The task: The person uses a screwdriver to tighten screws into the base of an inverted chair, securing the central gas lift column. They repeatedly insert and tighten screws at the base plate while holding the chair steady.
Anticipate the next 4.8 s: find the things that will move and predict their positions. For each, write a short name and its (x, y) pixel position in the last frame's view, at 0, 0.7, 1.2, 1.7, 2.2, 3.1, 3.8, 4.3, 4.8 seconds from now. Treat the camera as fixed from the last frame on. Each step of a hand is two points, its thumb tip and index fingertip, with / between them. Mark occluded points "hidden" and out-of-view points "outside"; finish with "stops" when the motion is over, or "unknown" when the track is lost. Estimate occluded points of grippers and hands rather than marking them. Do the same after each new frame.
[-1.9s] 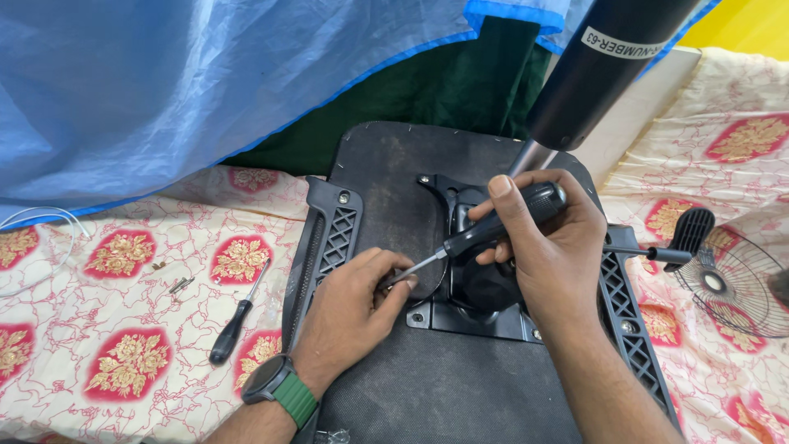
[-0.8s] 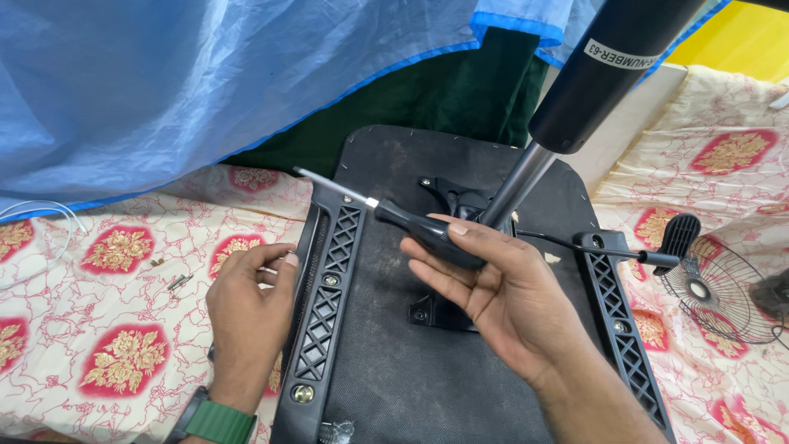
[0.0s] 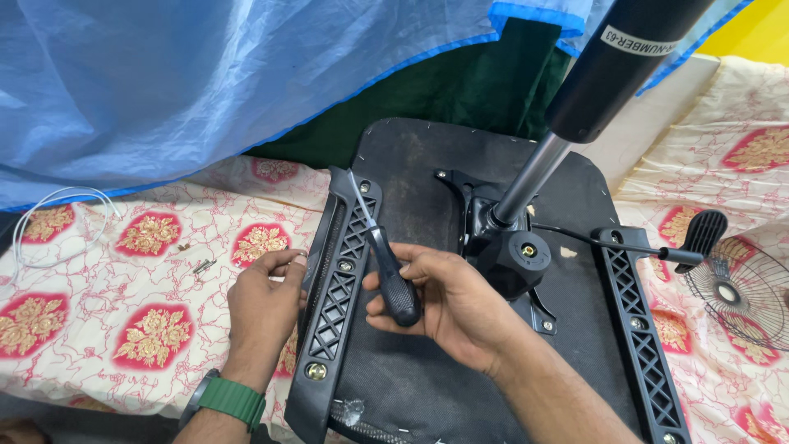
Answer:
large black-handled flat screwdriver: (383, 253) (342, 244) (303, 249) (290, 261) (303, 265) (310, 247) (509, 274) (650, 275) (765, 280)
metal screw: hidden hidden (261, 256) (253, 264) (266, 268) hidden (285, 322) stops
left hand: (301, 263)/(298, 257) (297, 247)/(306, 244) (270, 266)/(271, 260) (266, 274)/(262, 272) (280, 275)/(276, 273) (287, 276)/(282, 273) (437, 271)/(434, 267) (524, 277)/(513, 259) (595, 330)/(594, 318)
right hand: (409, 264)/(374, 250) (338, 244)/(331, 254) (279, 243)/(282, 259) (259, 260)/(261, 270) (278, 277)/(284, 273) (281, 248)/(285, 246) (502, 290)/(482, 252) (690, 289)/(687, 260) outside

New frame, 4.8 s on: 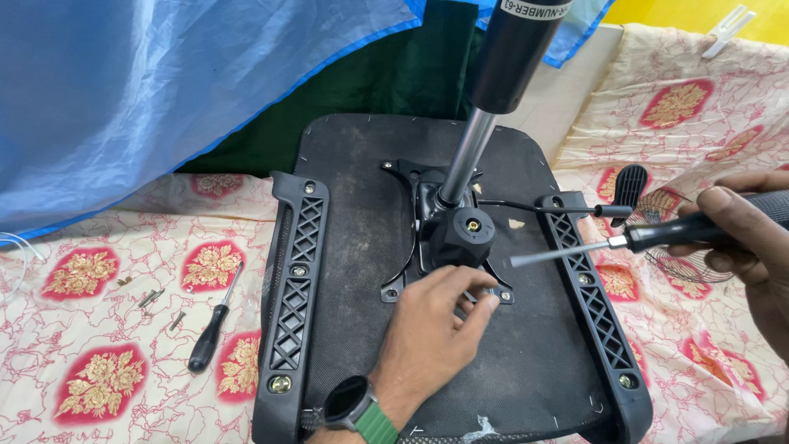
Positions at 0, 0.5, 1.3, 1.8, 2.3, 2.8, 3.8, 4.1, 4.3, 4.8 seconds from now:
large black-handled flat screwdriver: (653, 236) (641, 257) (614, 253) (603, 256) (597, 255) (612, 257) (611, 265) (601, 266) (601, 264) (603, 271)
metal screw: (505, 296) (539, 306) hidden hidden hidden hidden hidden hidden hidden hidden
left hand: (493, 300)/(495, 287) (537, 318)/(531, 296) (526, 303)/(516, 292) (528, 301)/(516, 293) (530, 304)/(517, 298) (533, 304)/(523, 298) (534, 308)/(526, 304) (534, 313)/(521, 306) stops
right hand: (717, 201)/(715, 192) (643, 203)/(683, 204) (599, 199)/(650, 216) (585, 206)/(644, 218) (577, 217)/(619, 215) (620, 190)/(677, 177) (642, 204)/(655, 196) (628, 206)/(639, 198) (625, 204)/(640, 185) (633, 220)/(650, 206)

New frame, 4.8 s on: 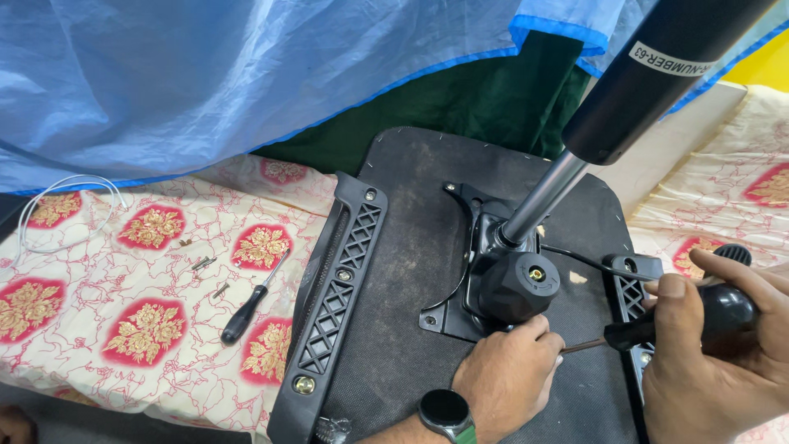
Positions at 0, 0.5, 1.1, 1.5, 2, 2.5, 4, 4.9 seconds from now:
large black-handled flat screwdriver: (639, 332) (638, 324) (637, 312) (636, 308) (639, 305) (649, 318) (633, 305) (621, 327)
right hand: (677, 282)/(699, 271) (666, 282)/(706, 255) (659, 271)/(714, 257) (662, 258)/(706, 238) (679, 264)/(690, 244) (715, 294)/(723, 243) (651, 270)/(679, 224) (641, 296)/(681, 289)

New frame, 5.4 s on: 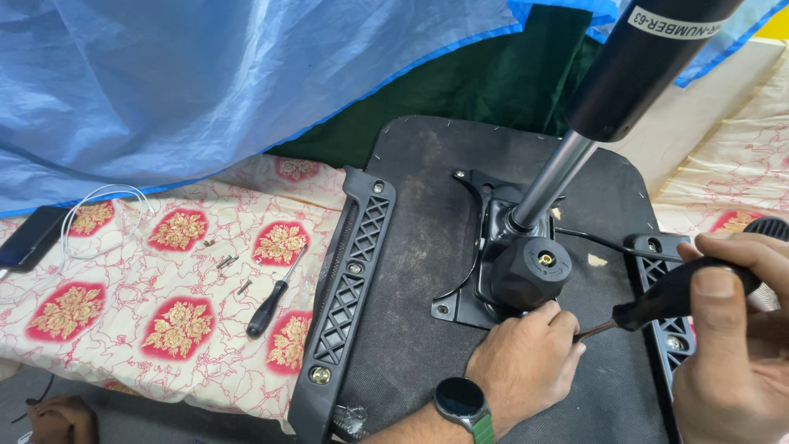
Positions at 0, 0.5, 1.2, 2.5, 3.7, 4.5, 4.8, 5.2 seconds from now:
large black-handled flat screwdriver: (650, 306) (652, 316) (655, 296) (625, 290) (644, 303) (647, 303) (637, 300) (639, 288)
right hand: (714, 276)/(707, 265) (701, 276)/(714, 264) (699, 255)/(728, 234) (670, 257)/(679, 228) (713, 277)/(708, 240) (652, 250)/(709, 236) (634, 249)/(678, 230) (690, 249)/(690, 198)

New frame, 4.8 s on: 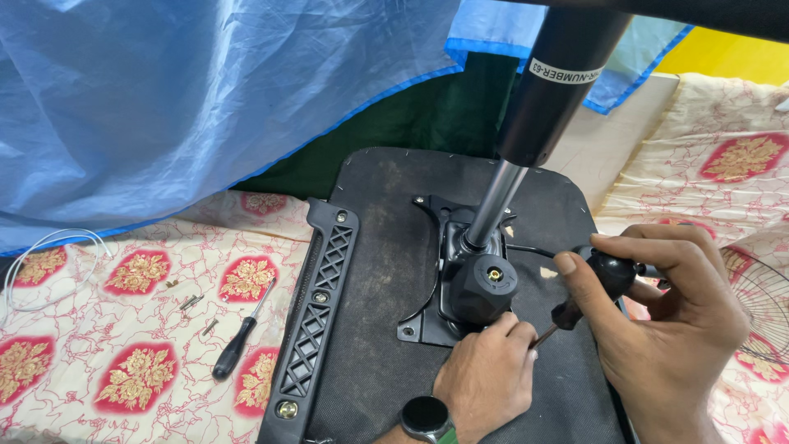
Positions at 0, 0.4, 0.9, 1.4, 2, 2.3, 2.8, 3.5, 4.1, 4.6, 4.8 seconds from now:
large black-handled flat screwdriver: (576, 306) (576, 295) (581, 298) (574, 310) (576, 313) (575, 295) (563, 296) (595, 307) (597, 309) (598, 305) (596, 296)
right hand: (570, 260)/(603, 241) (613, 257)/(609, 213) (604, 239)/(623, 231) (579, 266)/(609, 244) (580, 265)/(595, 251) (605, 256)/(595, 230) (582, 266)/(583, 218) (635, 277)/(641, 232) (617, 280)/(647, 232) (624, 282)/(651, 241) (645, 277)/(663, 223)

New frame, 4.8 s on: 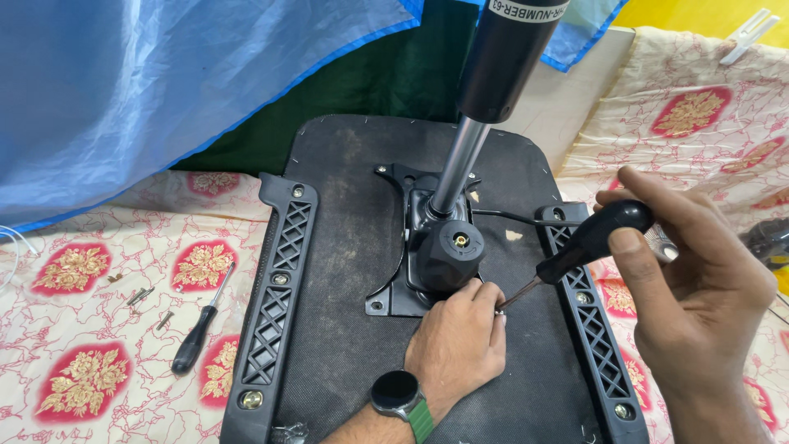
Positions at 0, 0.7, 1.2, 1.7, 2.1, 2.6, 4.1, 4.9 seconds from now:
large black-handled flat screwdriver: (568, 258) (558, 262) (555, 264) (554, 272) (564, 278) (562, 278) (574, 280) (569, 289)
right hand: (616, 234)/(633, 179) (615, 227)/(608, 190) (614, 233)/(605, 191) (588, 244)/(601, 197) (596, 251)/(610, 216) (590, 259)/(613, 215) (652, 256)/(630, 194) (612, 272)/(613, 227)

